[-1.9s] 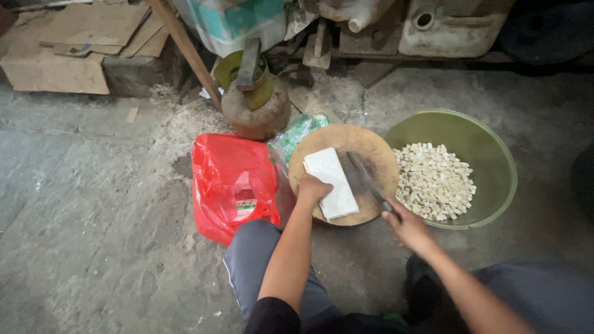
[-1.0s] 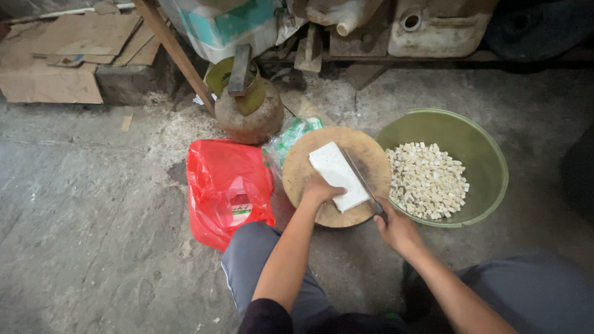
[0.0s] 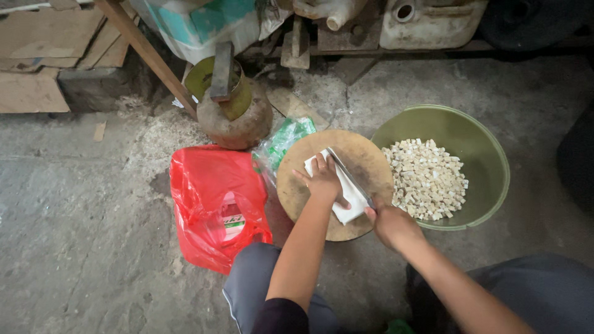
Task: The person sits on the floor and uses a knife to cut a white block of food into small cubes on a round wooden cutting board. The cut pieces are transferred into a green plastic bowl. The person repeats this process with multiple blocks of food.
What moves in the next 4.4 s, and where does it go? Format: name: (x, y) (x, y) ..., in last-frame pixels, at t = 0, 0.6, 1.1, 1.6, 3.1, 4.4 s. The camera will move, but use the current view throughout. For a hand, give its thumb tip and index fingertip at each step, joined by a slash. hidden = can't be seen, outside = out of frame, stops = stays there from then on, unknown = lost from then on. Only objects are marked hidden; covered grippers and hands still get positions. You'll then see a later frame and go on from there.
large kitchen knife: (356, 187) (390, 237) (376, 193) (354, 186) (397, 220) (376, 233)
right hand: (367, 208)/(375, 197) (416, 278)/(422, 262) (391, 232)/(394, 215) (365, 215)/(371, 200) (412, 266)/(425, 248) (391, 266)/(399, 257)

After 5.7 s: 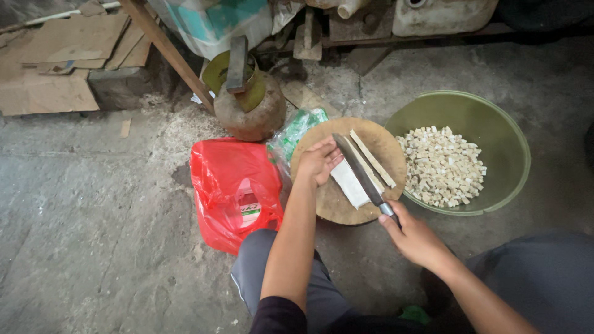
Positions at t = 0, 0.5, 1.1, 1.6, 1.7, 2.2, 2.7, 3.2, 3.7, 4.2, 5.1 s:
large kitchen knife: (368, 186) (460, 157) (359, 178) (352, 176) (351, 175) (380, 220) (381, 191) (348, 183) (346, 181) (387, 232) (387, 155)
left hand: (331, 145)/(333, 139) (322, 128)/(340, 126) (354, 194)/(329, 149) (353, 195)/(326, 145) (353, 195)/(327, 140) (351, 194)/(335, 149) (355, 194)/(324, 149) (354, 199)/(324, 147) (353, 199)/(323, 150) (356, 200)/(323, 149) (332, 160)/(330, 165)
right hand: (382, 218)/(388, 202) (434, 206)/(435, 194) (369, 205)/(378, 191) (362, 200)/(371, 198) (361, 197)/(370, 194) (404, 260)/(411, 253) (400, 226)/(409, 222) (363, 205)/(373, 199) (358, 196)/(369, 193) (411, 265)/(421, 258) (399, 181)/(401, 159)

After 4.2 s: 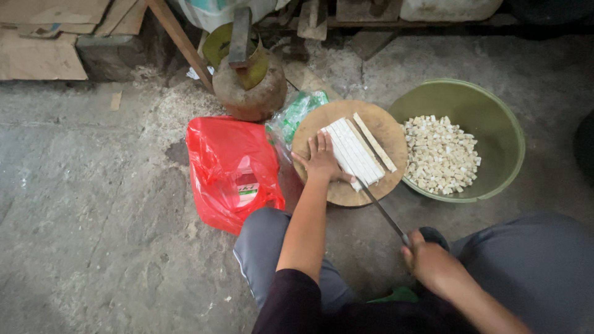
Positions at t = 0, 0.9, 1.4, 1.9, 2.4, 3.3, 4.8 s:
large kitchen knife: (386, 216) (389, 140) (393, 137) (393, 137) (393, 137) (392, 148) (383, 144)
white block of tempeh: (352, 154) (346, 157) (350, 154) (350, 154) (342, 163) stops
left hand: (354, 185)/(323, 132) (331, 144)/(328, 150) (330, 138)/(333, 146) (330, 135)/(335, 146) (363, 139)/(343, 142) (367, 174)/(348, 133) (369, 165)/(368, 142)
right hand: (405, 250)/(415, 243) (398, 168)/(400, 146) (376, 144)/(378, 143) (366, 145)/(367, 140) (343, 183)/(345, 170) (399, 172)/(403, 158) (391, 178)/(389, 158)

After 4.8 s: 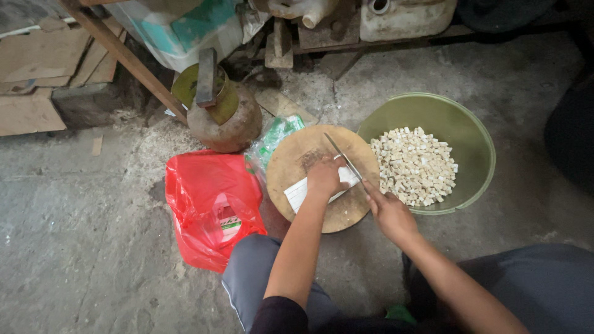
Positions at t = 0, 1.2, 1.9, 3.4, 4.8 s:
large kitchen knife: (354, 170) (370, 168) (349, 177) (344, 171) (341, 177)
left hand: (347, 187)/(344, 165) (347, 185)/(341, 167) (345, 186)/(340, 167) (345, 188)/(337, 169) (337, 195)/(334, 171)
right hand: (368, 200)/(365, 180) (385, 200)/(384, 183) (363, 207)/(361, 184) (356, 201)/(354, 178) (354, 206)/(353, 182)

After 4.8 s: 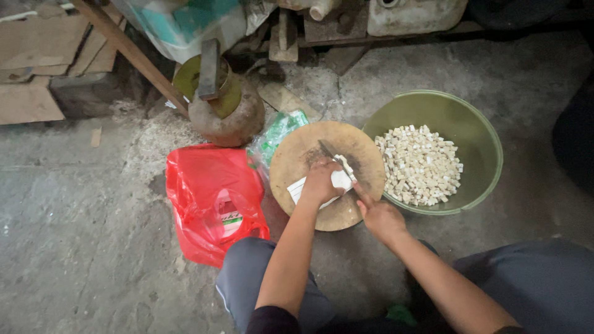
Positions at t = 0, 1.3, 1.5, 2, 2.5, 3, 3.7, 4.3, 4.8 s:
large kitchen knife: (346, 174) (345, 179) (348, 178) (363, 174) (346, 181) (378, 170) (342, 187) (364, 179) (410, 167)
left hand: (342, 192)/(339, 168) (342, 194)/(337, 174) (343, 193)/(337, 173) (343, 194)/(335, 173) (342, 195)/(335, 175) (341, 196)/(333, 176) (338, 197)/(329, 177) (337, 198)/(330, 181) (342, 201)/(333, 187)
right hand: (359, 204)/(358, 180) (358, 209)/(357, 184) (362, 204)/(361, 182) (377, 205)/(376, 183) (363, 215)/(360, 189) (384, 196)/(385, 177) (356, 224)/(355, 198) (372, 200)/(371, 180) (414, 194)/(419, 176)

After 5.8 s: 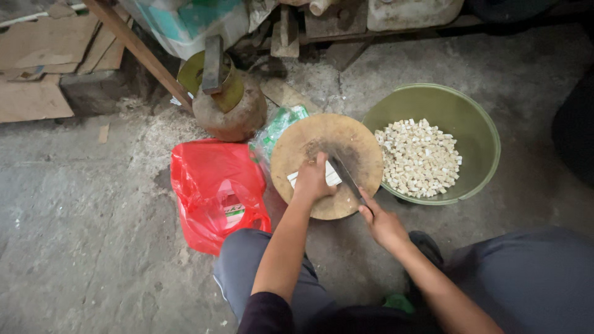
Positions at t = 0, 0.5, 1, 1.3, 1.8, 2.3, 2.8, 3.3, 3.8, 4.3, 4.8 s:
large kitchen knife: (350, 182) (354, 179) (351, 179) (354, 177) (345, 171) (341, 168) (340, 168) (357, 164) (340, 173) (350, 168) (340, 154)
left hand: (334, 188)/(324, 157) (345, 189)/(327, 154) (341, 185)/(334, 176) (343, 180)/(326, 158) (341, 181)/(325, 164) (341, 180)/(331, 162) (336, 184)/(330, 164) (337, 184)/(329, 163) (336, 186)/(329, 165) stops
right hand: (360, 207)/(362, 187) (367, 204)/(367, 184) (363, 207)/(363, 185) (365, 210)/(363, 188) (358, 198)/(357, 179) (359, 199)/(355, 178) (357, 199)/(354, 177) (368, 185)/(367, 166) (357, 205)/(354, 181) (362, 191)/(361, 172) (351, 184)/(354, 157)

